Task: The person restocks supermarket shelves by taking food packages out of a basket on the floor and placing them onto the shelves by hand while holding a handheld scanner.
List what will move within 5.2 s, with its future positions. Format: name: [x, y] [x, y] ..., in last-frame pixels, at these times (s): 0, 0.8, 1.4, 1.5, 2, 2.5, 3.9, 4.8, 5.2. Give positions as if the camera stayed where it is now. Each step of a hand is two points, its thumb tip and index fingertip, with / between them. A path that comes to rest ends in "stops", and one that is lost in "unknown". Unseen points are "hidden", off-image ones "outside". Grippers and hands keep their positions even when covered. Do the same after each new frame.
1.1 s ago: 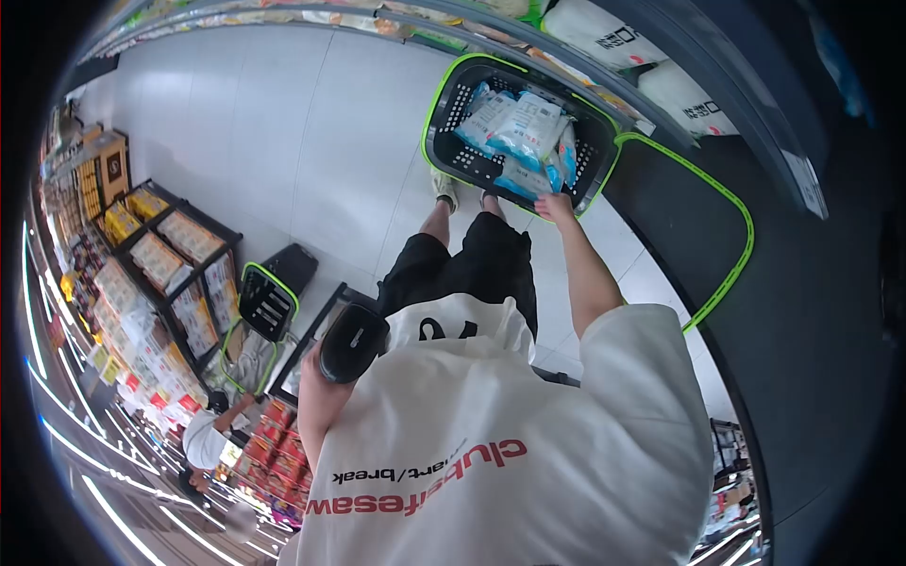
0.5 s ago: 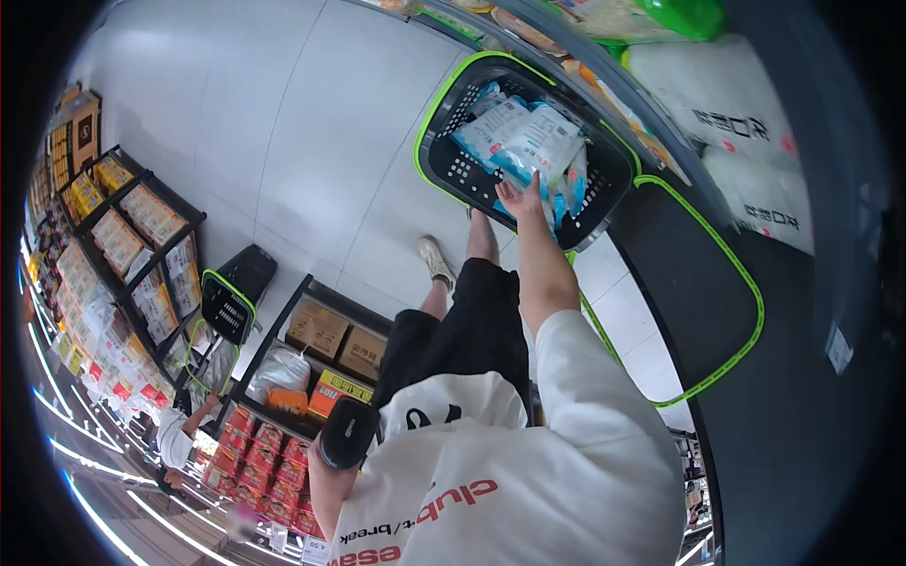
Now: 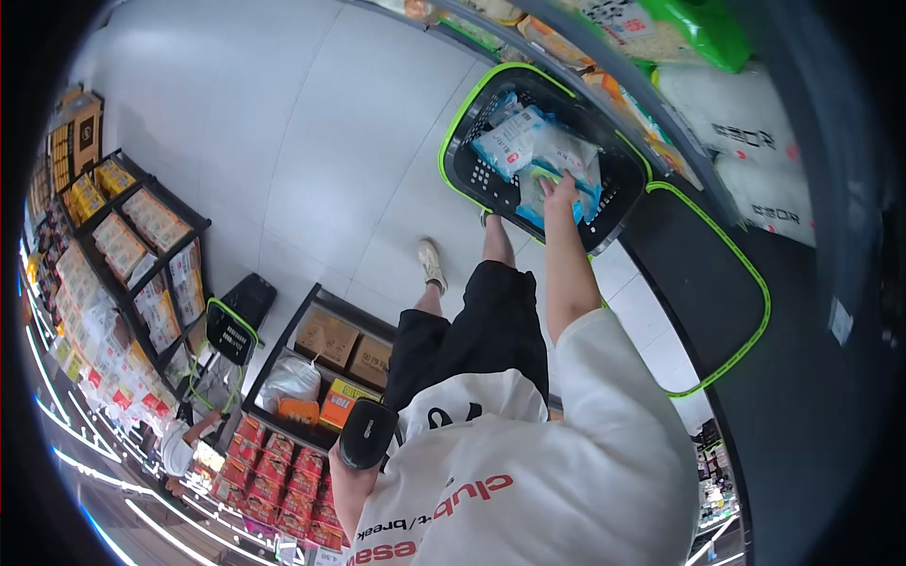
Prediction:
black handheld scanner: [367, 433] [246, 423] [322, 498] [352, 509] [576, 555] [615, 551] [633, 532] [610, 555] [607, 546]
white and blue vermicelli bag: [566, 158] [492, 458] [518, 506] [541, 509] hidden hidden hidden hidden hidden
left hand: [384, 446]/[371, 426] [247, 437]/[243, 421] [309, 502]/[315, 491] [336, 512]/[348, 503] [555, 560]/[575, 552] [590, 557]/[611, 550] [604, 541]/[630, 529] [588, 559]/[613, 552] [580, 553]/[599, 543]
right hand: [565, 167]/[564, 170] [570, 523]/[585, 488] [571, 544]/[585, 514] [594, 541]/[610, 512] unknown

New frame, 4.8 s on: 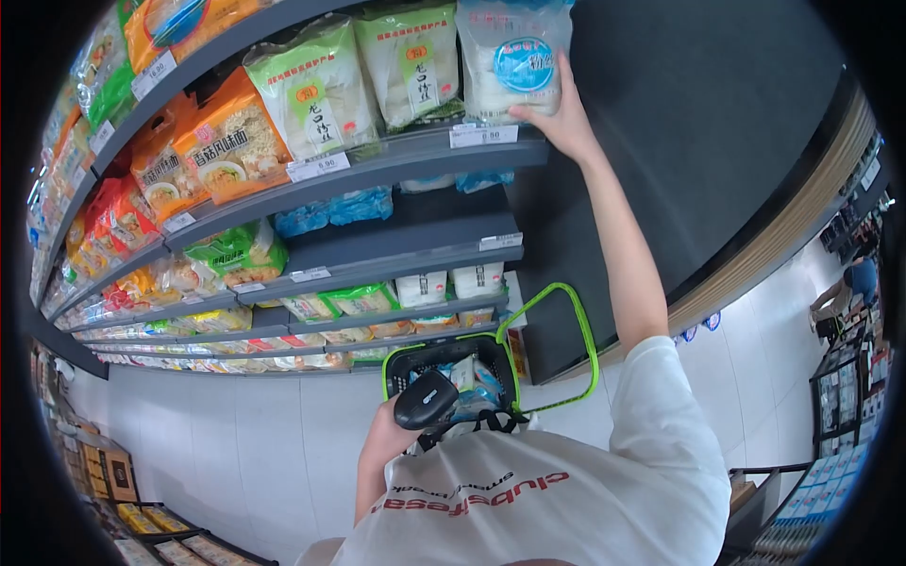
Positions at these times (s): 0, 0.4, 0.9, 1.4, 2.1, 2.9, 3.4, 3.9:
black handheld scanner: [425, 400] [426, 403] [397, 410] [353, 428] [333, 461] [406, 486] [415, 491] [397, 521]
white and blue vermicelli bag: [515, 59] [517, 62] [514, 62] [539, 64] [539, 64] hidden hidden hidden
left hand: [432, 418]/[425, 399] [430, 422]/[423, 405] [402, 427]/[396, 408] [355, 446]/[346, 425] [340, 472]/[332, 464] [411, 488]/[399, 489] [419, 491]/[410, 494] [402, 529]/[391, 522]
right hand: [514, 111]/[565, 50] [542, 101]/[574, 58] [470, 52]/[477, 14] [368, 167]/[355, 131] [496, 386]/[504, 390] [463, 373]/[460, 388] [460, 384]/[461, 388] [448, 377]/[449, 375]

